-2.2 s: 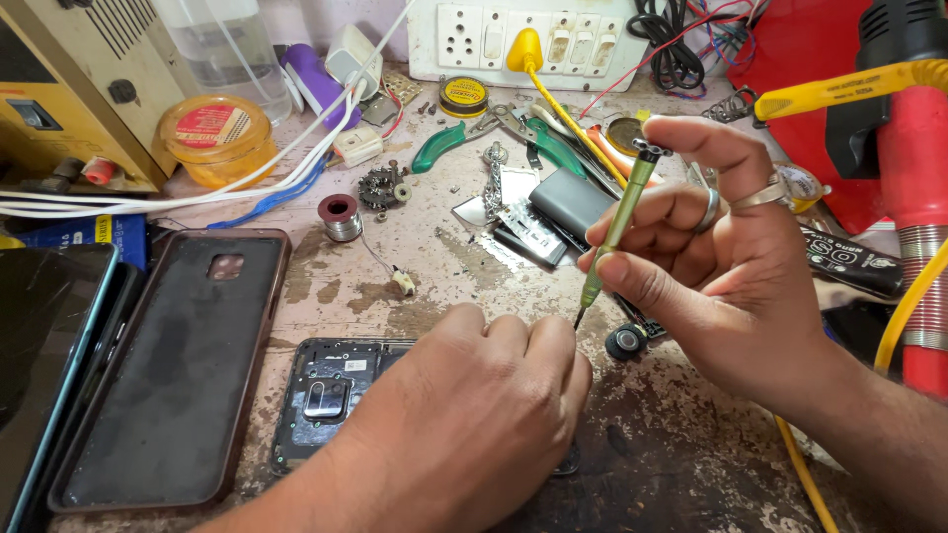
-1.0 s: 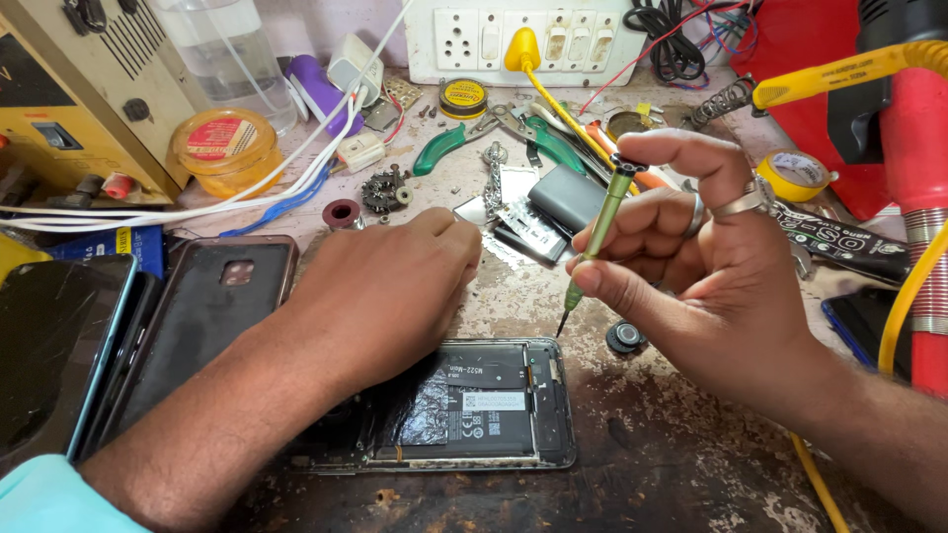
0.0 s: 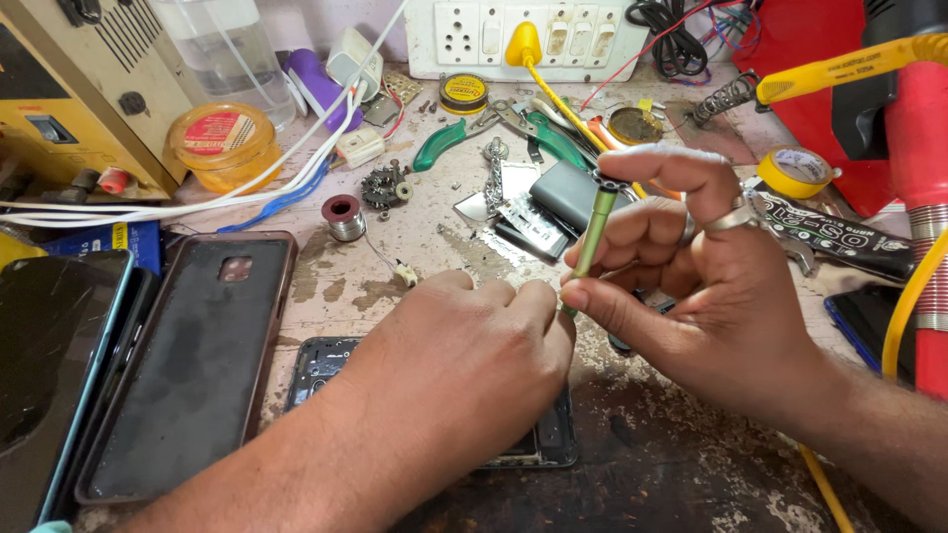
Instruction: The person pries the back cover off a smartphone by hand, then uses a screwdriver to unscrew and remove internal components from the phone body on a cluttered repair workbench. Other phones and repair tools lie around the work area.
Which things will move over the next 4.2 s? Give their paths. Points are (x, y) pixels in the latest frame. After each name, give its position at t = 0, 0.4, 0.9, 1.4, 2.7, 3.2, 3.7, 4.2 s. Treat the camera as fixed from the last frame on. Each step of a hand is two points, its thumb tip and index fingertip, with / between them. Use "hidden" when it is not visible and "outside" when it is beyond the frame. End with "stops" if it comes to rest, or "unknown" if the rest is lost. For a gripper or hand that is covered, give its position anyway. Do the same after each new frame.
green precision screwdriver: (587, 256) (578, 260) (576, 264) (573, 267) (571, 271) (596, 240) (619, 225) (627, 211)
opened smartphone with exposed battery: (430, 404) (425, 412) (427, 415) (420, 419) (422, 425) (422, 425) (468, 421) (597, 415)
left hand: (523, 368)/(521, 346) (509, 367)/(508, 344) (510, 369)/(507, 351) (511, 388)/(505, 367) (508, 303)/(486, 291) (465, 258)/(454, 250) (455, 523)/(478, 354) (608, 509)/(576, 339)
right hand: (583, 298)/(613, 172) (574, 300)/(607, 175) (572, 308)/(603, 181) (568, 309)/(600, 179) (566, 313)/(598, 177) (584, 281)/(637, 154) (601, 262)/(668, 109) (611, 244)/(675, 106)

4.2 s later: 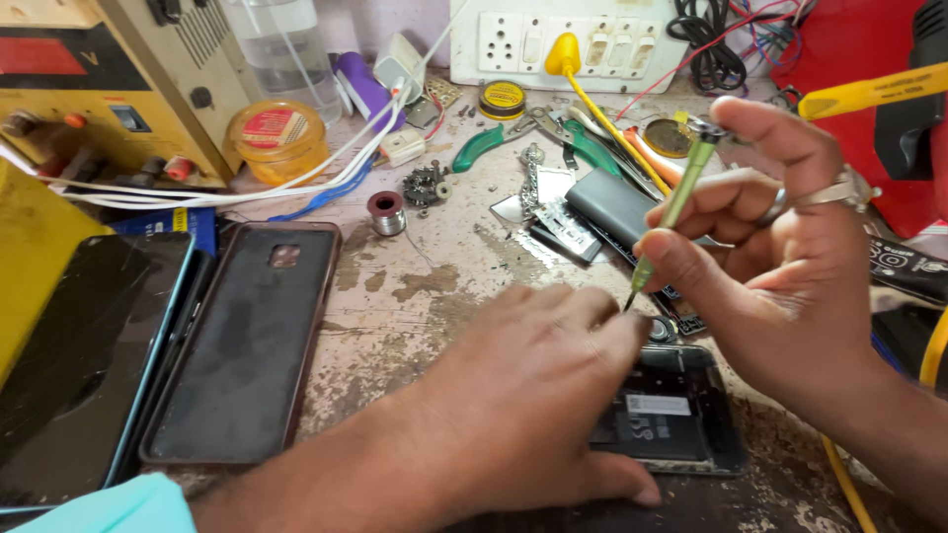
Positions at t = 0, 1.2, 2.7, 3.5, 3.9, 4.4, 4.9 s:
green precision screwdriver: (670, 218) (560, 266) (544, 269) (536, 277) (563, 282) (556, 293) (557, 301)
opened smartphone with exposed battery: (630, 413) (576, 400) (570, 394) (569, 392) (570, 395) (560, 387) (558, 390)
left hand: (640, 502)/(613, 338) (478, 480)/(490, 356) (480, 472)/(487, 353) (482, 467)/(488, 362) (480, 472)/(490, 358) (480, 455)/(481, 348) (480, 460)/(478, 351)
right hand: (652, 248)/(722, 119) (568, 303)/(608, 198) (554, 339)/(584, 230) (540, 302)/(573, 205) (571, 320)/(597, 214) (561, 336)/(597, 218) (558, 351)/(603, 235)

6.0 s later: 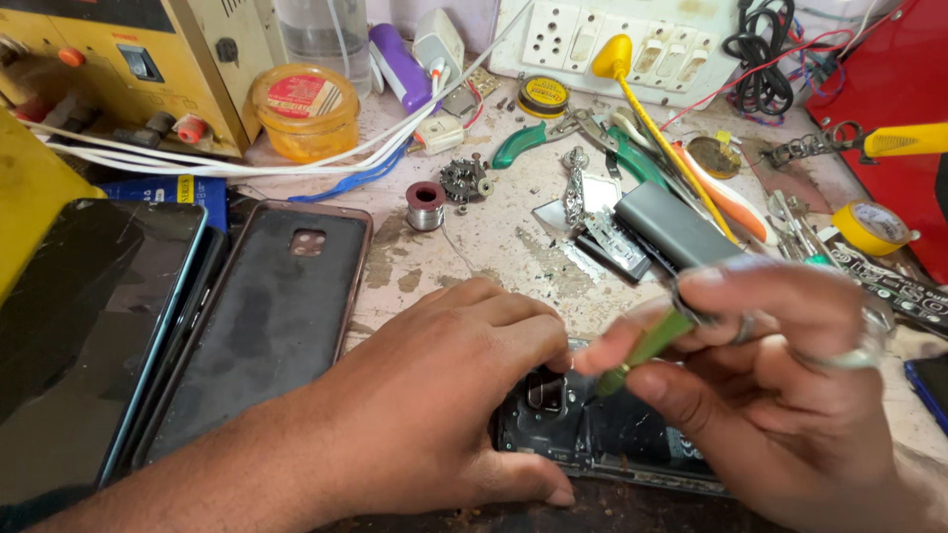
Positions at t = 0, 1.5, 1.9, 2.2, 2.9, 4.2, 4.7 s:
green precision screwdriver: (640, 355) (645, 339) (651, 353) (641, 376) (650, 405) (628, 393) (623, 397)
opened smartphone with exposed battery: (637, 431) (634, 425) (625, 426) (620, 414) stops
left hand: (557, 507)/(552, 374) (555, 500)/(581, 390) (552, 486)/(573, 337) (538, 484)/(566, 306) (537, 488)/(578, 364) (501, 482)/(538, 343) (500, 465)/(520, 303)
right hand: (644, 383)/(699, 274) (648, 378)/(718, 260) (664, 402)/(737, 276) (645, 431)/(715, 302) (629, 465)/(712, 351) (605, 435)/(678, 294) (618, 454)/(694, 311)

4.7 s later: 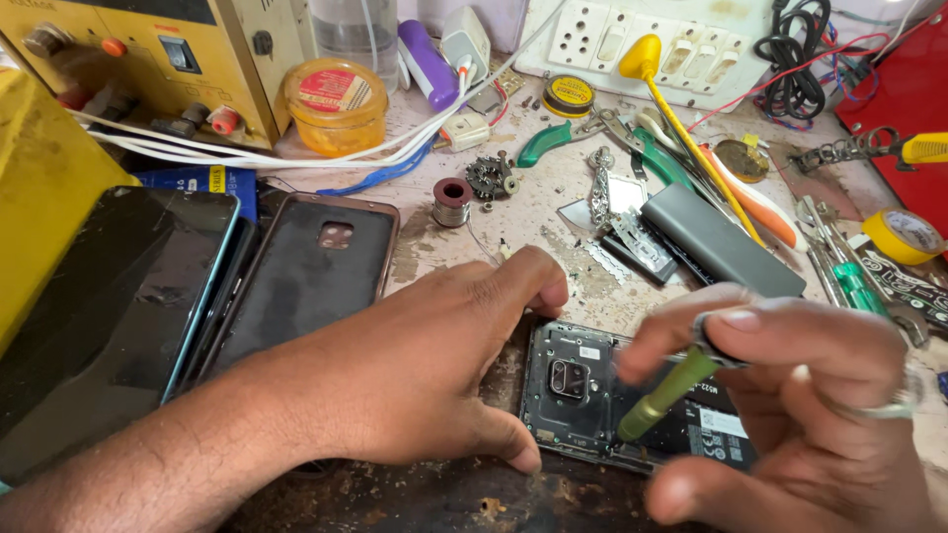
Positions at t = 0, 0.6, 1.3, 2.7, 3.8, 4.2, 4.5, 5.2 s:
green precision screwdriver: (661, 398) (670, 375) (641, 380) (631, 412) (622, 384) (634, 343) (632, 342) (644, 346)
opened smartphone with exposed battery: (658, 413) (653, 422) (655, 422) (642, 429) (660, 412) (650, 422) stops
left hand: (529, 463)/(551, 301) (530, 466)/(558, 305) (537, 473)/(563, 307) (533, 476)/(562, 313) (516, 466)/(540, 344) (528, 464)/(566, 276) (530, 466)/(575, 270) (528, 467)/(575, 259)
right hand: (652, 456)/(739, 314) (695, 398)/(777, 288) (659, 414)/(737, 307) (615, 432)/(697, 329) (632, 442)/(685, 307) (651, 378)/(725, 267) (640, 386)/(719, 272) (624, 402)/(721, 291)

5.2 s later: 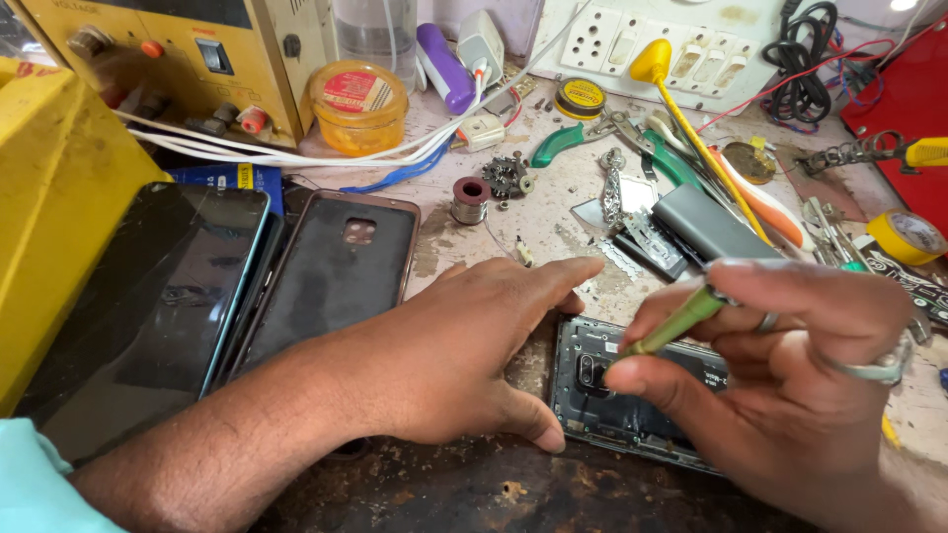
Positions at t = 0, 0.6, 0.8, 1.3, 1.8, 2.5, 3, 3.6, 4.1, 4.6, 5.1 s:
green precision screwdriver: (662, 335) (648, 344) (640, 337) (633, 334) (637, 324) (660, 281) (658, 292) (661, 302) (661, 303) (655, 310) (643, 305)
opened smartphone with exposed battery: (667, 413) (661, 408) (668, 398) (672, 387) (671, 397) (679, 406) stops
left hand: (549, 450)/(593, 255) (550, 453)/(594, 251) (553, 452)/(591, 252) (546, 449)/(594, 282) (547, 451)/(564, 300) stops
right hand: (641, 389)/(736, 282) (628, 382)/(692, 261) (640, 381)/(710, 266) (622, 382)/(699, 252) (630, 391)/(697, 255) (667, 318)/(727, 216) (657, 330)/(719, 225) (657, 328)/(712, 226) (650, 331)/(708, 220) (638, 357)/(699, 246) (638, 340)/(698, 216)

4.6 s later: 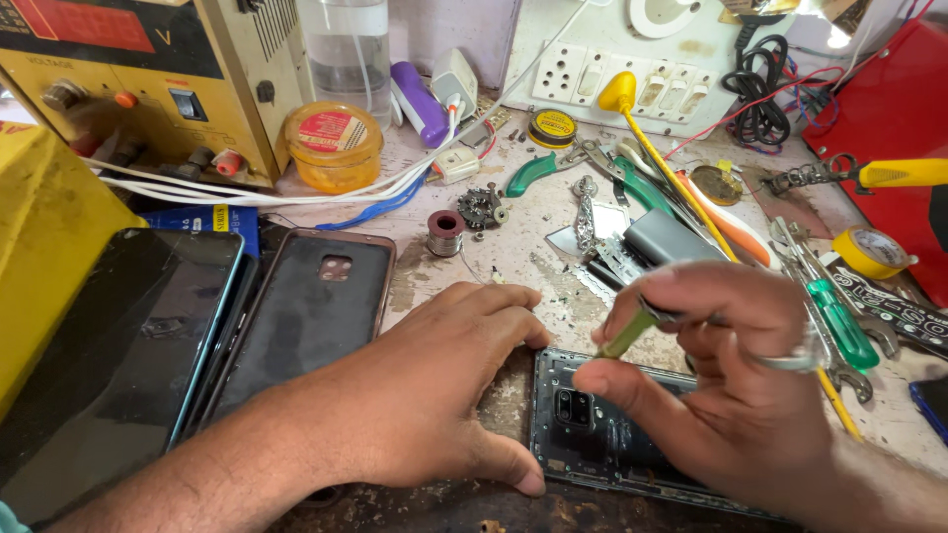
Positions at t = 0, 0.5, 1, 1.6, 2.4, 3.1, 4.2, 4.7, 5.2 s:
green precision screwdriver: (619, 343) (609, 337) (608, 315) (597, 324) (606, 323) (587, 325) (601, 370) (585, 385) (595, 362)
right hand: (607, 390)/(655, 282) (608, 371)/(655, 250) (624, 346)/(668, 250) (593, 369)/(647, 265) (598, 360)/(644, 245) (586, 390)/(639, 254) (589, 424)/(668, 308) (591, 431)/(640, 328) (587, 416)/(634, 297)

